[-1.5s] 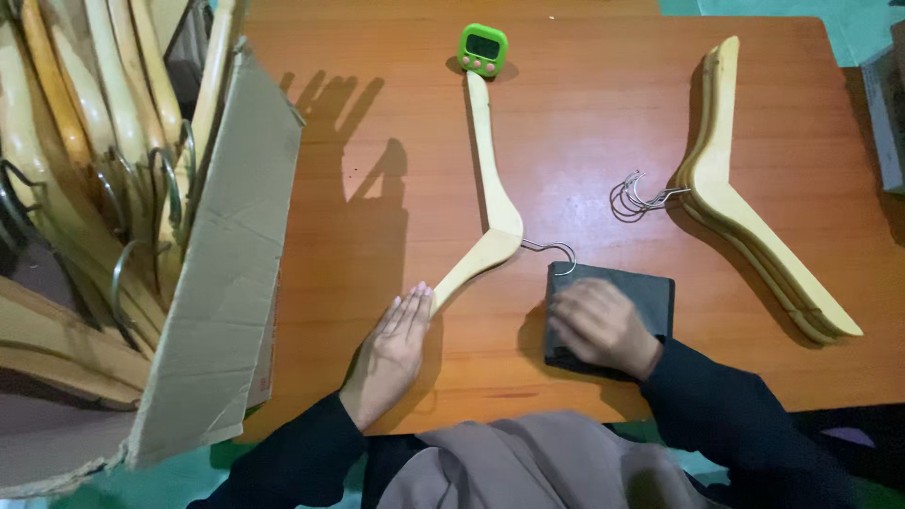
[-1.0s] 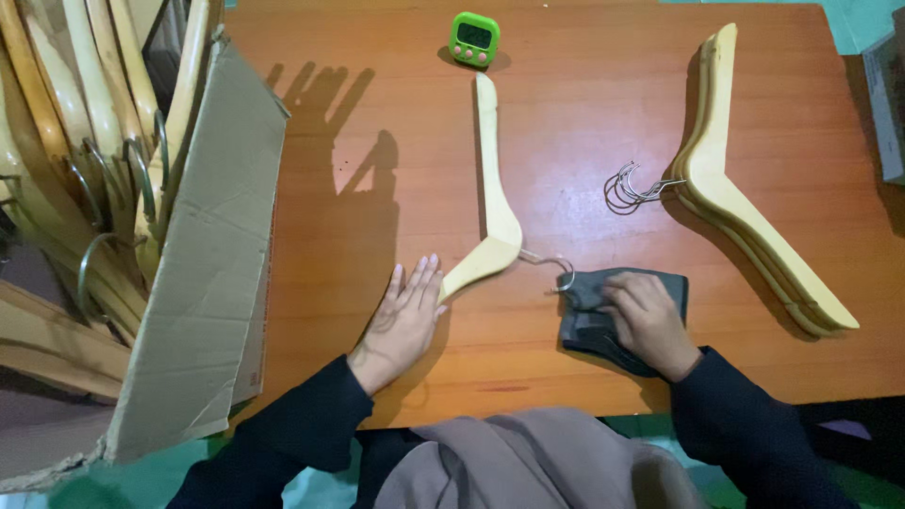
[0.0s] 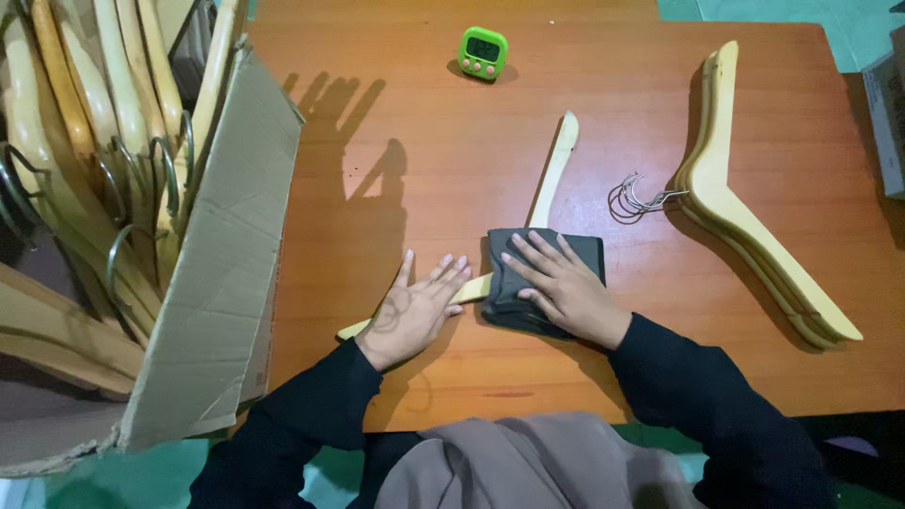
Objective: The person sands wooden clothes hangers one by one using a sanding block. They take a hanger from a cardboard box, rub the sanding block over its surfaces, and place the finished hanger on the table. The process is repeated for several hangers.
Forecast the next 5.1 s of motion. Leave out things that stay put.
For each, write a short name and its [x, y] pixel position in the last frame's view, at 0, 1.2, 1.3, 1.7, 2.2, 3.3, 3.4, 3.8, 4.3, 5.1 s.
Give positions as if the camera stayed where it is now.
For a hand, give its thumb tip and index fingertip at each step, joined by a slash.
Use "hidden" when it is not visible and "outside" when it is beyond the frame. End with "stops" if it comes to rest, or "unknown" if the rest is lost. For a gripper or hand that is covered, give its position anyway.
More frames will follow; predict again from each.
light wooden clothes hanger: [527, 271] [517, 278] [518, 279] [514, 277] [494, 284] [477, 289] stops
dark gray sanding pad: [544, 281] [538, 293] [545, 286] [541, 289] [559, 263] [554, 264] [549, 271] [563, 258] [562, 263] [569, 252]
left hand: [456, 309]/[465, 271] [412, 295]/[446, 262] [412, 294]/[446, 262] [458, 295]/[459, 257] [423, 296]/[453, 260] [469, 306]/[466, 255] [481, 307]/[475, 255] [480, 317]/[471, 264] [478, 319]/[472, 268] [495, 304]/[476, 252]
right hand: [519, 298]/[505, 255] [513, 310]/[486, 269] [522, 294]/[500, 255] [502, 307]/[492, 259] [522, 271]/[518, 226] [516, 278]/[510, 231] [510, 288]/[502, 241] [524, 267]/[517, 223] [524, 270]/[519, 225] [528, 259]/[528, 215]

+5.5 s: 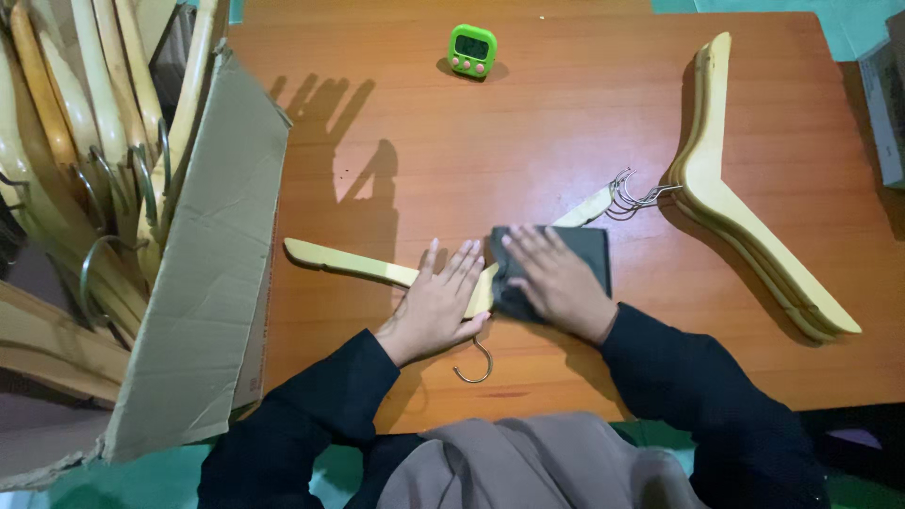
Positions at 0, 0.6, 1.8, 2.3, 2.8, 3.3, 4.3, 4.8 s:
light wooden clothes hanger: [471, 293] [474, 297] [487, 293] [508, 276] [517, 275] [518, 271] [544, 260] [547, 260]
dark gray sanding pad: [550, 273] [583, 241] [562, 250] [522, 309] [563, 257] [541, 283] [559, 272] [531, 292]
left hand: [484, 314]/[475, 258] [484, 321]/[459, 253] [462, 322]/[447, 257] [447, 299]/[449, 255] [435, 301]/[433, 255] [443, 300]/[450, 267] [451, 322]/[453, 277] [447, 323]/[448, 279]
right hand: [514, 279]/[511, 235] [545, 242]/[548, 201] [528, 256]/[520, 213] [488, 339]/[470, 294] [524, 262]/[523, 219] [518, 297]/[497, 258] [514, 278]/[523, 226] [486, 309]/[476, 259]

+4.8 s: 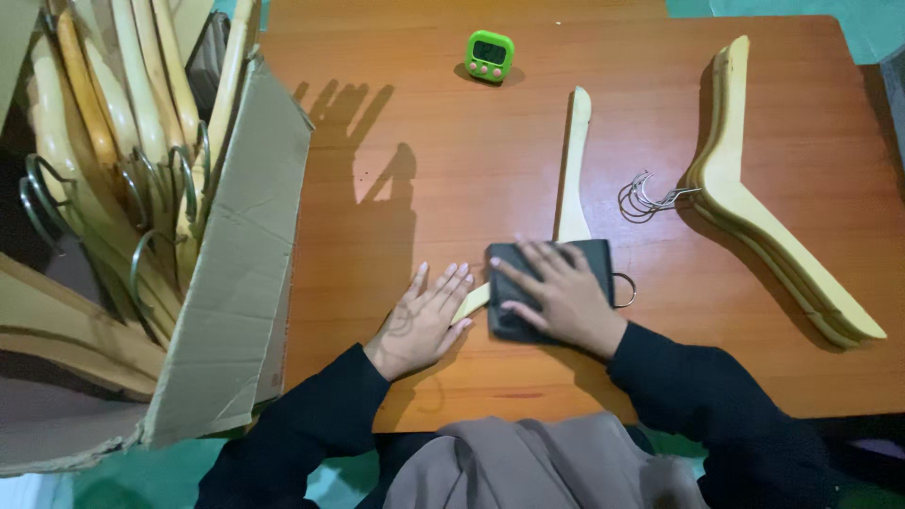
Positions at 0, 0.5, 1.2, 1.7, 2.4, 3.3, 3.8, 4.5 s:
light wooden clothes hanger: [566, 257] [570, 251] [568, 254] [572, 251] [571, 250] [571, 247] [564, 196] [488, 175]
dark gray sanding pad: [550, 290] [536, 294] [546, 291] [544, 290] [516, 306] [530, 302] [562, 287] [568, 242]
left hand: [467, 321]/[467, 277] [468, 319]/[467, 277] [468, 322]/[468, 279] [470, 324]/[468, 274] [451, 342]/[436, 277] [459, 330]/[453, 287] [432, 322]/[436, 296] [441, 323]/[433, 273]
right hand: [506, 307]/[495, 257] [502, 313]/[480, 273] [521, 306]/[498, 271] [508, 295]/[502, 254] [482, 323]/[469, 281] [503, 322]/[482, 279] [548, 305]/[528, 275] [551, 245]/[549, 205]

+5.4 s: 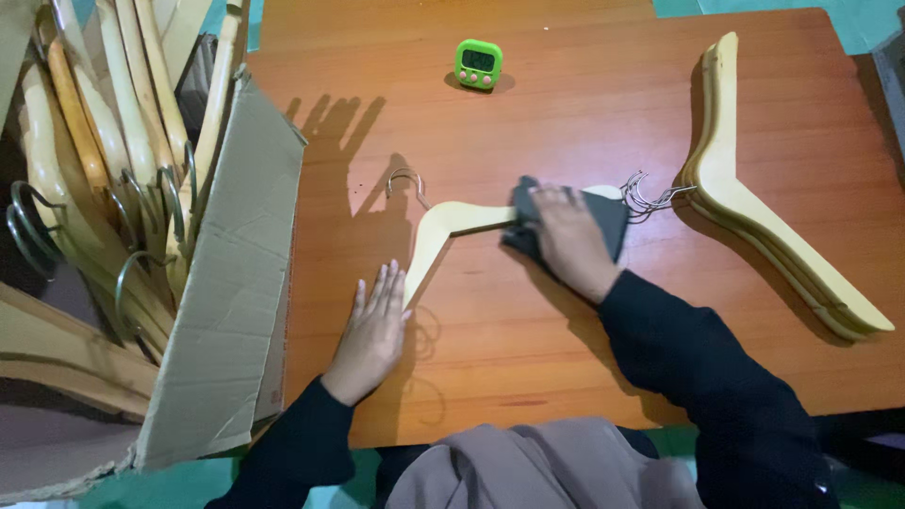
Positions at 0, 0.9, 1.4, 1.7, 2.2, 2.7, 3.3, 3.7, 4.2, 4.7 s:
light wooden clothes hanger: [443, 219] [448, 244] [464, 260] [467, 260] [466, 260] [478, 263] [489, 259] [488, 260] [497, 271] [510, 273]
dark gray sanding pad: [567, 232] [606, 266] [519, 284] [598, 303] [522, 278] [595, 300] [565, 290] [579, 294] [513, 299] [500, 303]
left hand: [406, 313]/[398, 270] [398, 331]/[398, 287] [398, 333]/[408, 290] [399, 333]/[408, 291] [399, 333]/[408, 290] [406, 332]/[416, 290] [412, 327]/[427, 285] [413, 327]/[425, 287] [417, 334]/[431, 297] [442, 335]/[442, 302]
right hand: [535, 225]/[535, 192] [565, 269]/[567, 226] [483, 304]/[465, 261] [560, 324]/[540, 277] [487, 290]/[469, 248] [576, 311]/[539, 279] [547, 298]/[512, 264] [556, 306]/[526, 268] [493, 320]/[459, 283] [476, 322]/[448, 282]

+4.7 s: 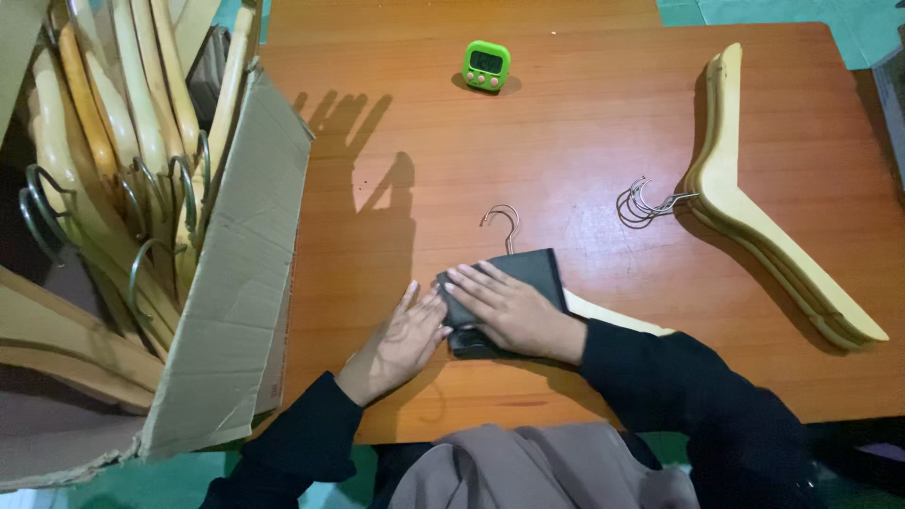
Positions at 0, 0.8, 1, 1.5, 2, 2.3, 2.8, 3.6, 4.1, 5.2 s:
light wooden clothes hanger: [513, 273] [555, 264] [557, 266] [557, 264] [558, 265] [560, 265] [557, 268] [559, 264] [558, 265] [513, 289]
dark gray sanding pad: [503, 303] [541, 299] [546, 304] [507, 306] [557, 298] [475, 319] [522, 315] [589, 296] [539, 292] [567, 265]
left hand: [444, 333]/[445, 300] [450, 326]/[456, 286] [447, 329]/[445, 282] [422, 334]/[402, 279] [412, 337]/[391, 285] [411, 339]/[390, 286] [400, 344]/[380, 296] [395, 341]/[390, 295] [464, 320]/[468, 282] [493, 320]/[487, 271]
right hand: [478, 321]/[452, 280] [508, 311]/[492, 267] [515, 318]/[498, 273] [473, 322]/[454, 281] [518, 309]/[508, 264] [453, 340]/[426, 302] [499, 334]/[471, 297] [559, 301]/[550, 254] [516, 306]/[492, 267] [546, 257]/[530, 224]

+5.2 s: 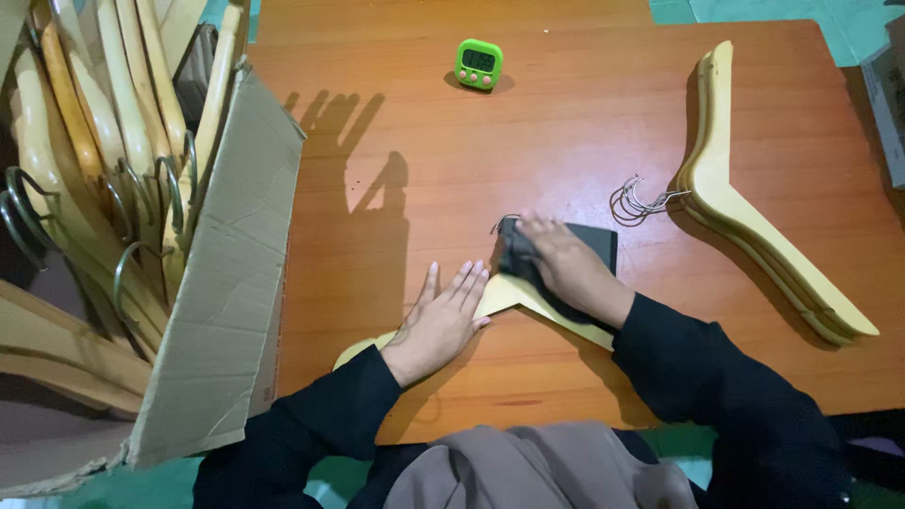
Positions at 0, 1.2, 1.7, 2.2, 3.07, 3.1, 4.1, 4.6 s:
light wooden clothes hanger: [506, 290] [505, 290] [505, 290] [506, 291] [503, 254] [504, 248] [476, 290] [490, 282]
dark gray sanding pad: [560, 264] [541, 256] [542, 257] [557, 304] [562, 302] [567, 299] [563, 302] [533, 309]
left hand: [487, 321]/[481, 271] [488, 323]/[481, 273] [488, 322]/[480, 273] [485, 323]/[480, 273] [455, 280]/[450, 232] [453, 276]/[446, 229] [472, 324]/[445, 256] [458, 303]/[466, 255]
right hand: [540, 257]/[523, 224] [510, 262]/[497, 233] [509, 260]/[497, 229] [532, 317]/[518, 270] [548, 305]/[556, 262] [551, 302]/[559, 256] [553, 320]/[530, 280] [500, 351]/[486, 282]

